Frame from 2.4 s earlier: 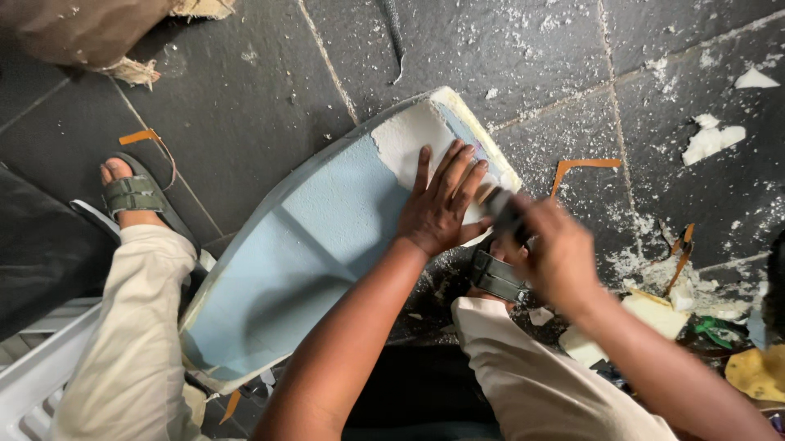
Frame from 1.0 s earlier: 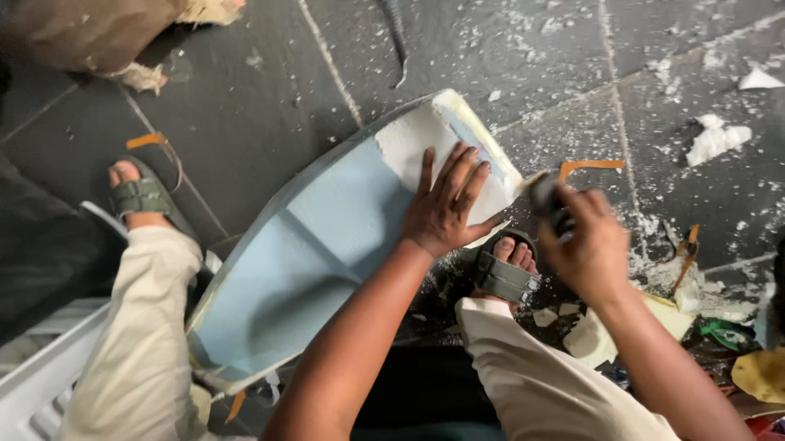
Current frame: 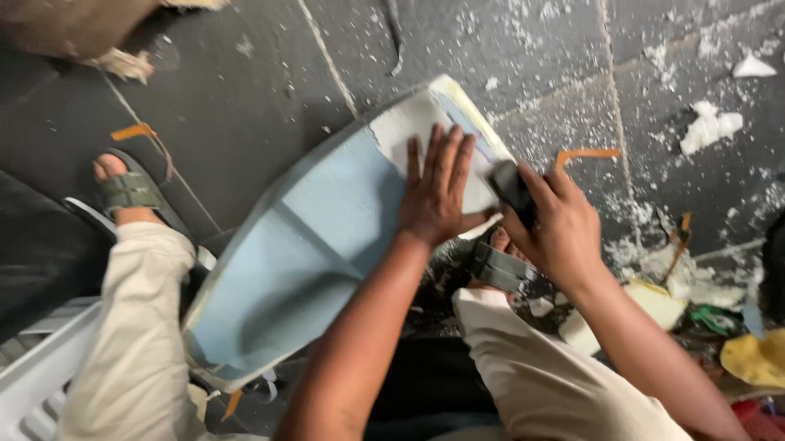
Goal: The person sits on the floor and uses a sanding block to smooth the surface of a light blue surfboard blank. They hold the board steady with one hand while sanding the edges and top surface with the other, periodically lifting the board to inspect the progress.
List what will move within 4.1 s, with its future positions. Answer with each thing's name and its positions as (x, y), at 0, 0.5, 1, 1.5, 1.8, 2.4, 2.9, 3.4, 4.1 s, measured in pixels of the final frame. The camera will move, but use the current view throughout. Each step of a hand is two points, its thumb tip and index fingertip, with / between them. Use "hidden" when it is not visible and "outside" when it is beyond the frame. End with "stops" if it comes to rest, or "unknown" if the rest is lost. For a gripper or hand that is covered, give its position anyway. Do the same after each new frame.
black sanding block: (513, 192) (521, 200) (507, 180) (517, 206) (511, 195) (505, 166) (518, 202) (517, 183) (517, 177)
right hand: (507, 216)/(521, 174) (516, 220)/(527, 182) (502, 206)/(517, 166) (514, 233)/(525, 194) (510, 215)/(521, 175) (505, 195)/(514, 154) (518, 232)/(530, 187) (521, 217)/(530, 172) (524, 215)/(531, 169)

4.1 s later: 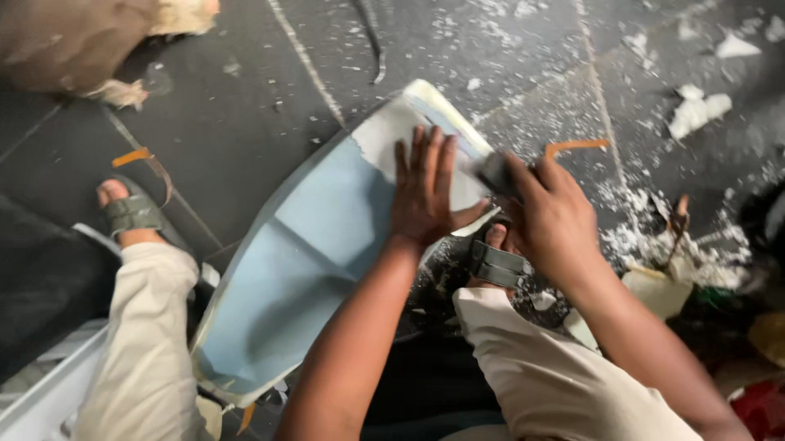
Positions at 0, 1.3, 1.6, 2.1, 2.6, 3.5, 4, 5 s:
light blue foam board with white end: (331, 247) (336, 252) (347, 261) (368, 277) (355, 275) (369, 270) (381, 279) (365, 273)
black sanding block: (498, 175) (502, 190) (551, 169) (581, 164) (540, 183) (579, 161) stops
left hand: (488, 201)/(456, 143) (495, 203)/(458, 143) (507, 212)/(502, 164) (473, 141)/(477, 80) (314, 245)/(278, 213) (513, 170)/(506, 172) (352, 79)/(310, 58) (424, 355)/(460, 333)
right hand: (509, 212)/(511, 166) (517, 213)/(504, 179) (558, 205)/(559, 159) (571, 200)/(604, 153) (571, 208)/(540, 190) (534, 180)/(545, 151) (515, 173)/(512, 171) (562, 174)/(607, 133)

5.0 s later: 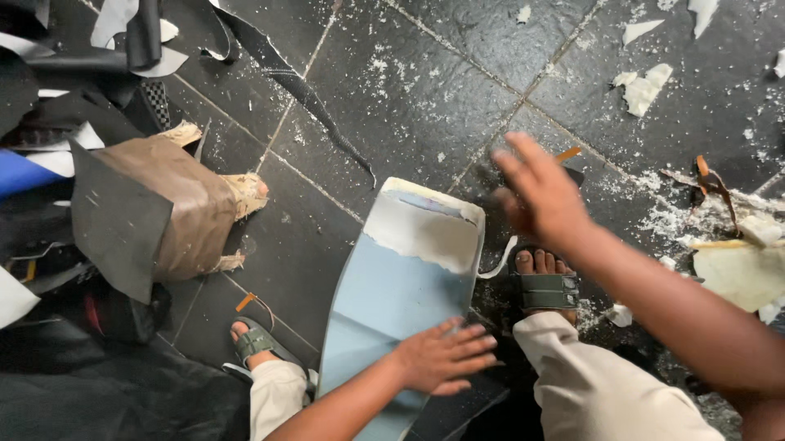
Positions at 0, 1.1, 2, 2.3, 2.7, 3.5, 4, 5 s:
light blue foam board with white end: (395, 333) (392, 332) (395, 329) (390, 307) (380, 301) (400, 303) (370, 200) (406, 315)
left hand: (470, 394)/(496, 364) (463, 257)/(474, 228) (362, 212)/(342, 192) (325, 184)/(310, 167) (318, 167)/(319, 169) (344, 355)/(379, 365) (327, 311)/(349, 291) (355, 373)/(374, 373)
right hand: (501, 199)/(501, 161) (555, 156)/(548, 142) (445, 241)/(458, 206) (414, 200)/(433, 161) (431, 246)/(448, 205) (464, 309)/(456, 301) (464, 210)/(458, 182) (488, 317)/(473, 304)

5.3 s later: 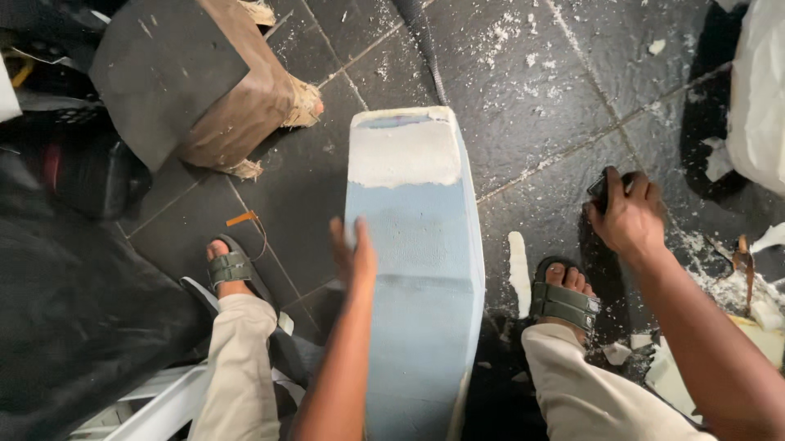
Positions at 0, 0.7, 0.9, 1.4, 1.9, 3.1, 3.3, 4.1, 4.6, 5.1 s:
light blue foam board with white end: (413, 284) (403, 267) (405, 271) (401, 270) (401, 271) (423, 253) (436, 245) (434, 252) (432, 247) (439, 246)
black sanding block: (610, 190) (635, 234) (622, 249) (598, 233) (615, 274) (621, 211) (596, 212) (591, 228) (581, 237) (628, 172)
left hand: (357, 229)/(337, 227) (509, 238)/(482, 182) (510, 234)/(481, 181) (512, 232)/(477, 182) (511, 230)/(479, 182) (514, 183)/(469, 154) (515, 172)/(467, 145) stops
right hand: (591, 213)/(614, 176) (622, 245)/(644, 215) (610, 261)/(633, 234) (592, 249)/(602, 220) (607, 287)/(616, 257) (611, 215)/(639, 212) (598, 219)/(614, 204) (582, 240)/(592, 221) (572, 253)/(589, 235) (644, 184)/(627, 165)

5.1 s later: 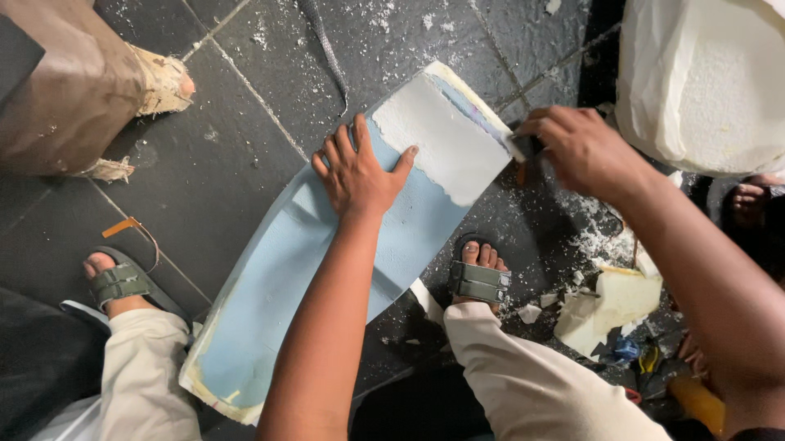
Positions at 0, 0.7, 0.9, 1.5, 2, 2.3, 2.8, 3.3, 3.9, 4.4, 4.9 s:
light blue foam board with white end: (337, 245) (348, 241) (349, 237) (355, 240) (353, 241) (342, 249) (357, 219) (355, 147) (333, 89) (349, 184) (360, 252)
black sanding block: (527, 145) (500, 142) (539, 207) (527, 218) stops
left hand: (413, 158)/(360, 124) (413, 158)/(361, 120) (413, 158)/(362, 122) (419, 149)/(361, 117) (415, 150)/(358, 117) (400, 155)/(352, 118) (269, 277)/(270, 275) (313, 298)/(337, 278) (298, 277)/(300, 272) (304, 327)/(313, 306) (302, 381)/(309, 352)
right hand: (540, 159)/(524, 140) (519, 152)/(506, 146) (554, 229)/(547, 211) (546, 136)/(552, 116) (528, 134)/(529, 141) (503, 175)/(538, 145) (464, 216)/(423, 235) (455, 222)/(436, 237) (478, 198)/(436, 217) (443, 277)/(429, 286) (439, 380)/(420, 365)

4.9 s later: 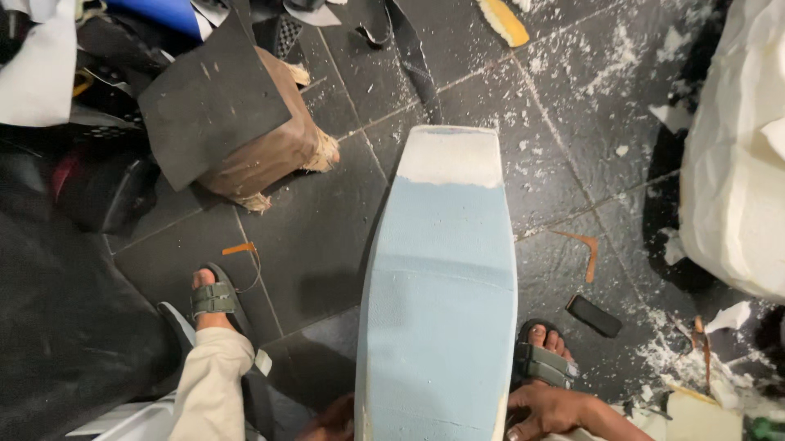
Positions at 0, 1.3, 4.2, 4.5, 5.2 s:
light blue foam board with white end: (439, 306) (454, 315) (421, 315) (433, 334) (439, 327)
left hand: (355, 426)/(364, 400) (319, 358)/(326, 363) (223, 347)/(255, 340) outside outside
right hand: (511, 435)/(486, 424) outside/(527, 439) (398, 194)/(408, 184) (512, 292)/(508, 288) (533, 393)/(513, 376)

